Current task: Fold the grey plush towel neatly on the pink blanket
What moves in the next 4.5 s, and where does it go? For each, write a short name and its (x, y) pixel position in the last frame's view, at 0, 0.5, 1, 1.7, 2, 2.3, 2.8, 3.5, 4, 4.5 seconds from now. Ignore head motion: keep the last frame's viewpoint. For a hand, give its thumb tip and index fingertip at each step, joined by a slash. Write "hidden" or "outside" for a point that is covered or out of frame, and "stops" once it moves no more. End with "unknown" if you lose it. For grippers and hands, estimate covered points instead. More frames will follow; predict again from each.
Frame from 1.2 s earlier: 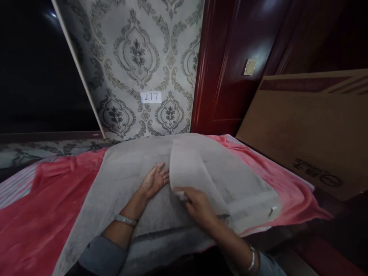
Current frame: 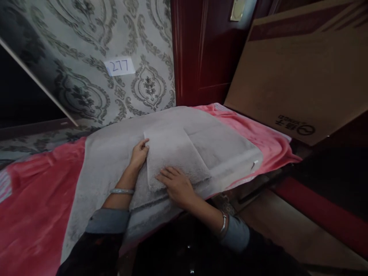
left hand: (150, 146)/(149, 139) (151, 147)/(150, 139) (151, 149)/(152, 140) (149, 150)/(151, 141) (149, 151)/(151, 141) (148, 152)/(150, 142) (147, 148)/(151, 140) (167, 143)/(164, 136) (158, 141)/(152, 136) (172, 176)/(169, 160)
right hand: (167, 184)/(154, 176) (170, 187)/(160, 175) (212, 178)/(193, 163) (210, 179)/(194, 165) (176, 173)/(170, 156) (172, 180)/(166, 166) (174, 176)/(167, 164) (168, 139)/(166, 134) stops

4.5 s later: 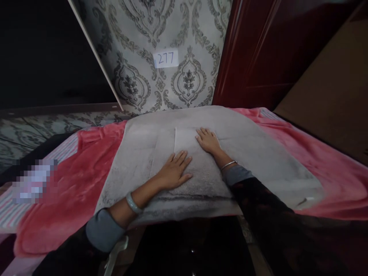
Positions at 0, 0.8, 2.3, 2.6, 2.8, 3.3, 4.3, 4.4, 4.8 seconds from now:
left hand: (191, 176)/(192, 159) (188, 198)/(196, 184) (185, 195)/(188, 190) unknown
right hand: (197, 137)/(197, 130) (180, 145)/(178, 137) (171, 142)/(170, 135) (171, 136)/(171, 130) (171, 135)/(171, 128) (193, 148)/(189, 140) (201, 130)/(202, 124) (201, 140)/(200, 131) (198, 177)/(192, 162)

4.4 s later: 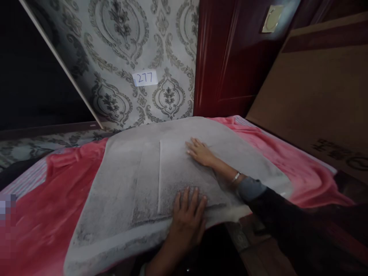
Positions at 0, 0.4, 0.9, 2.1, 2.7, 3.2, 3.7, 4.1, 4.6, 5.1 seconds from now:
left hand: (204, 218)/(206, 198) (179, 182)/(186, 172) (176, 154)/(173, 145) (193, 151)/(193, 143) (178, 162)/(180, 152) (174, 152)/(174, 145) (169, 154)/(171, 147) (161, 186)/(165, 171) (157, 178)/(162, 167) (161, 151)/(161, 145)
right hand: (186, 152)/(185, 144) (186, 191)/(179, 176) (177, 200)/(169, 183) (192, 197)/(182, 183) (177, 193)/(170, 185) (170, 207)/(159, 194) (169, 214)/(159, 201) (169, 214)/(159, 202) (152, 230)/(143, 212) (150, 234)/(141, 212)

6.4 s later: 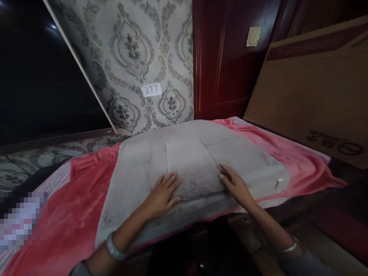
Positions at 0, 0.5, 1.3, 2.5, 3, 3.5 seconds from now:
small grey plush towel: (183, 170) (183, 170) (182, 164) (173, 177) (172, 176) (169, 176)
left hand: (179, 198)/(182, 180) (191, 199)/(190, 181) (173, 181)/(182, 175) (145, 162)/(145, 169) unknown
right hand: (218, 176)/(215, 166) (213, 174)/(211, 163) (220, 164)/(214, 159) (200, 154)/(203, 158) (198, 159)/(198, 155) (198, 153)/(195, 152)

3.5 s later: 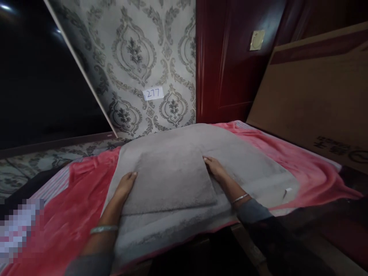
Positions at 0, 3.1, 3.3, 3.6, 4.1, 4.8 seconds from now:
small grey plush towel: (170, 181) (168, 179) (173, 181) (176, 186) (178, 186) (174, 184)
right hand: (201, 157)/(198, 156) (204, 163)/(201, 166) (204, 164)/(201, 167) stops

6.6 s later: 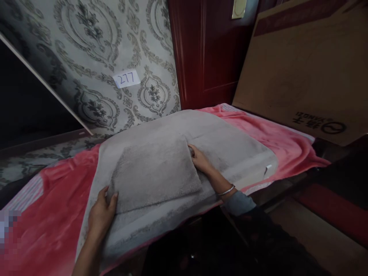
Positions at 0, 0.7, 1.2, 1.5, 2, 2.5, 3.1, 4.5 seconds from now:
small grey plush towel: (154, 175) (154, 175) (148, 176) (142, 187) (143, 189) (146, 190) (147, 188) (181, 164)
left hand: (116, 193)/(107, 187) (113, 193)/(108, 189) (98, 189)/(96, 184) (85, 197)/(83, 196) (120, 235)/(119, 238) (98, 236)/(97, 224) (113, 206)/(107, 197) (146, 148)/(144, 146)
right hand: (186, 158)/(185, 146) (183, 161)/(187, 146) (182, 166)/(179, 157) (175, 189)/(173, 180) (178, 183)/(176, 176) (181, 148)/(183, 147) (168, 152)/(168, 148) (198, 146)/(200, 148)

